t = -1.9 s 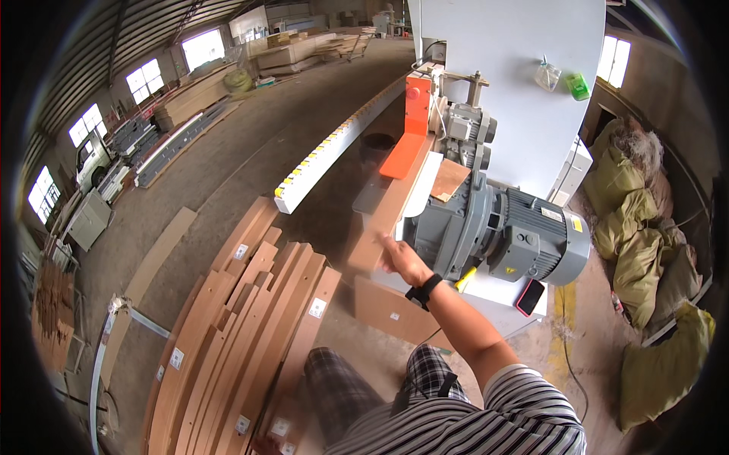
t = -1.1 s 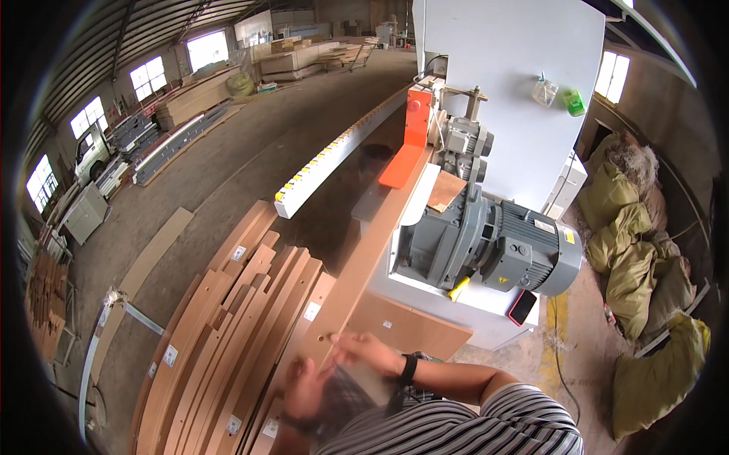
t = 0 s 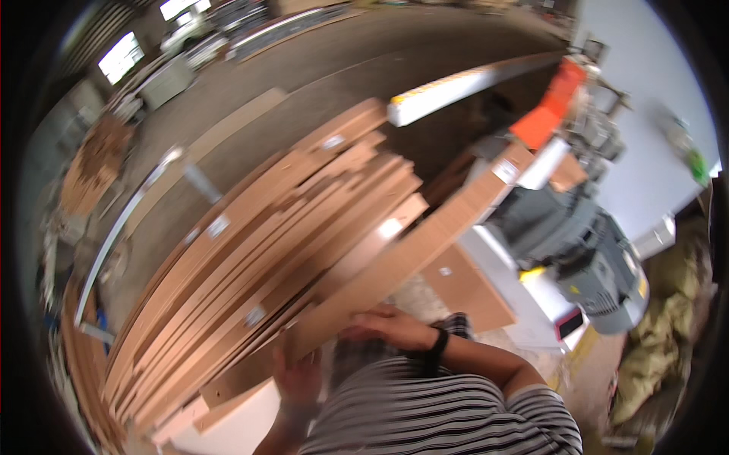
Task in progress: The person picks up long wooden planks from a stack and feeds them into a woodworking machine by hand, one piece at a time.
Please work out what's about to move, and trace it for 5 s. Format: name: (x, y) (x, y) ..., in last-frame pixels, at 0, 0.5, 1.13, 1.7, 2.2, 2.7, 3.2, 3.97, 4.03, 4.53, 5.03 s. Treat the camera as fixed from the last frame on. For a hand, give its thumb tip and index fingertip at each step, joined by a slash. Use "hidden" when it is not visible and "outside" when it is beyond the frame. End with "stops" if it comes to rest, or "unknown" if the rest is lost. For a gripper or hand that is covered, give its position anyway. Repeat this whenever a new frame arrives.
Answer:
long wooden plank: (370, 284) (270, 339) (242, 363) (256, 347) (266, 332) stops
long wooden plank: hidden hidden hidden hidden hidden (557, 141) (557, 141) (530, 163) (533, 171) (505, 201) (474, 228)
left hand: (277, 346)/(288, 331) (245, 361)/(245, 358) (218, 372)/(227, 375) (243, 359)/(247, 357) (223, 328)/(225, 325) (226, 325)/(227, 322) (227, 326)/(229, 324) (253, 311)/(255, 309) (267, 306)/(270, 303) (369, 287)/(383, 277) (324, 331)/(327, 318)
right hand: (360, 312)/(346, 310) (370, 270)/(359, 272) (427, 279)/(421, 284) (451, 297)/(451, 296) (442, 326)/(444, 324) (442, 322)/(444, 322) (452, 285)/(449, 288) (488, 194)/(473, 213) (486, 200)/(468, 218) (428, 251)/(418, 266) (427, 244)/(415, 263)

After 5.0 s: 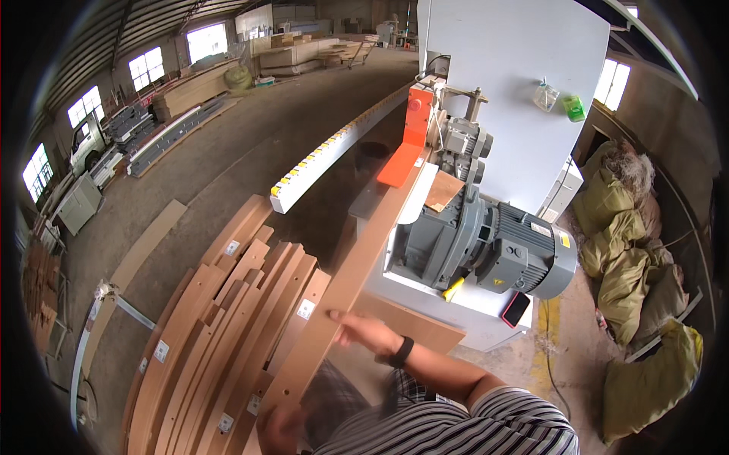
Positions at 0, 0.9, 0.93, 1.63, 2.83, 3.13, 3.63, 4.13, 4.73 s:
long wooden plank: (347, 284) (241, 451) outside outside stops
wooden plank: hidden hidden hidden hidden (372, 217) (372, 217) (372, 217) (372, 217) (350, 251)
left hand: (283, 411)/(282, 400) outside outside (242, 387)/(246, 393) (316, 320)/(323, 324) (327, 338)/(322, 341) (326, 339)/(316, 339) (344, 345)/(340, 345) (310, 372)/(320, 372)
right hand: (335, 308)/(333, 327) (301, 375)/(298, 380) (304, 375)/(301, 379) (310, 393)/(304, 391) (317, 365)/(320, 362) (320, 365)/(325, 362) (318, 376)/(319, 372) (328, 408)/(317, 400) (353, 270)/(349, 270)

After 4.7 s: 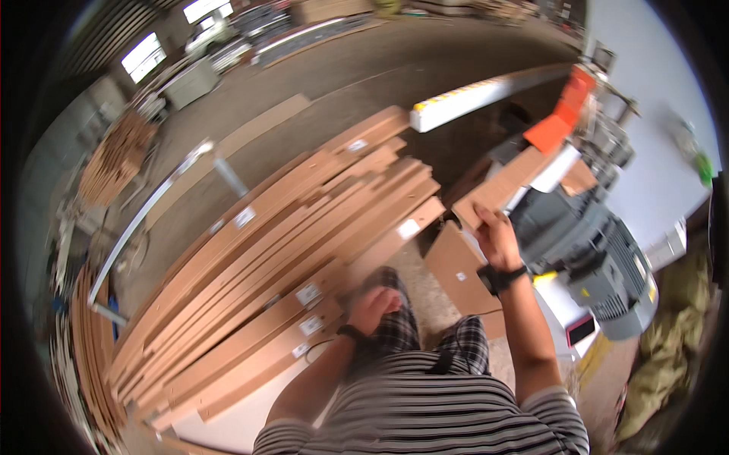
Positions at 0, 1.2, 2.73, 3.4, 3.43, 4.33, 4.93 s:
wooden plank: (513, 180) (268, 304) (266, 306) (266, 306) (266, 306) (266, 306) hidden
wooden plank: hidden hidden (553, 152) (553, 152) (553, 152) (365, 201) (270, 300)
left hand: (387, 289)/(395, 293) (289, 296)/(301, 302) (385, 260)/(392, 264) (383, 243)/(395, 248) (382, 243)/(393, 247) (366, 271)/(371, 255) (265, 301)/(276, 304)
right hand: (478, 209)/(472, 207) (411, 299)/(409, 293) (375, 338)/(366, 318) (391, 320)/(380, 304) (392, 317)/(382, 302) (415, 287)/(409, 276) (407, 292)/(401, 274)

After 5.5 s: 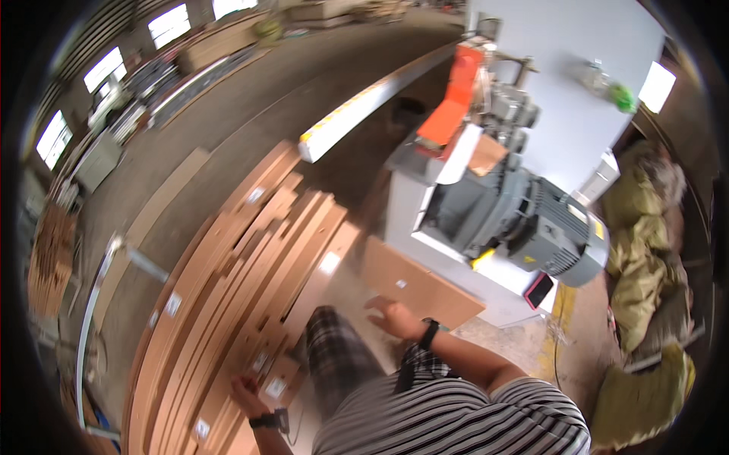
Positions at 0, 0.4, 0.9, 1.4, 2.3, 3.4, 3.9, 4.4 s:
wooden plank: hidden hidden (473, 121) (458, 137) (423, 181) (249, 317) (242, 330) (234, 346)
left hand: (231, 373)/(244, 376) (235, 367)/(220, 358) (235, 362)/(221, 357) (236, 364)/(222, 358) (265, 358)/(259, 347) (238, 404)/(209, 386) (238, 379)/(214, 367) (241, 379)/(220, 371)
right hand: (370, 315)/(368, 305) (378, 319)/(377, 311) (381, 307)/(380, 303) (438, 185)/(444, 173) (416, 250)/(400, 230) (368, 324)/(356, 309) (383, 326)/(376, 315) (389, 316)/(380, 308)

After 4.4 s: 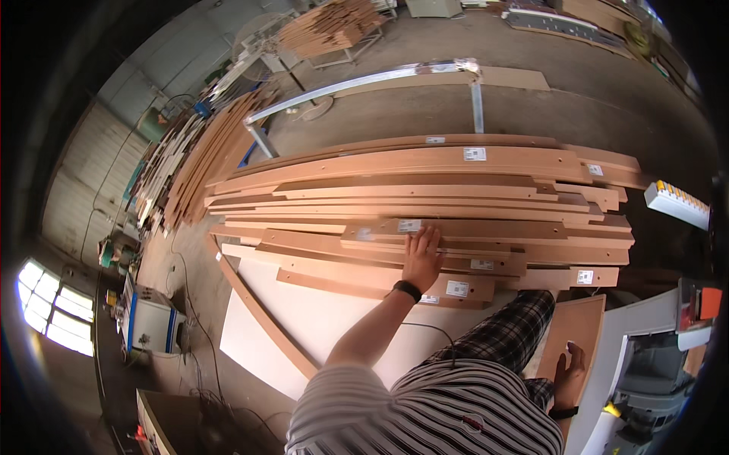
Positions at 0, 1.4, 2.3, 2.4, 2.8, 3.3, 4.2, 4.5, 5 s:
wooden plank: hidden hidden hidden hidden hidden hidden (690, 314) (670, 316) (585, 201)
left hand: (442, 251)/(437, 228) (440, 247)/(438, 222) (446, 244)/(440, 224) (444, 244)/(437, 224) (447, 245)/(440, 225) (440, 244)/(434, 225) (446, 244)/(438, 224) (439, 242)/(433, 220) (508, 261)/(517, 250)
right hand: (566, 354)/(571, 343) (560, 351)/(563, 347) (528, 351)/(524, 351) (528, 351)/(524, 351) (528, 351)/(523, 351) (526, 351)/(522, 350) (675, 321)/(666, 311) (649, 327)/(650, 312) (543, 328)/(558, 296)

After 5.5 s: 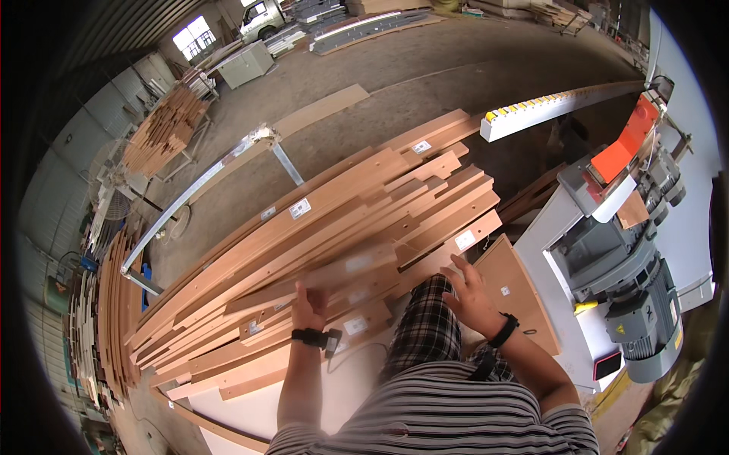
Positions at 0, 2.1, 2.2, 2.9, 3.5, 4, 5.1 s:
wooden plank: (313, 281) (330, 263) (330, 263) (327, 267) hidden hidden hidden
short wooden plank: hidden (613, 180) (613, 180) (591, 185) (355, 244) (332, 255) (329, 255)
right hand: (450, 293)/(444, 267) (557, 242)/(543, 243) (569, 235)/(554, 236) (583, 207)/(567, 193) (409, 254)/(413, 222) (477, 288)/(478, 280) (474, 316)/(474, 314)

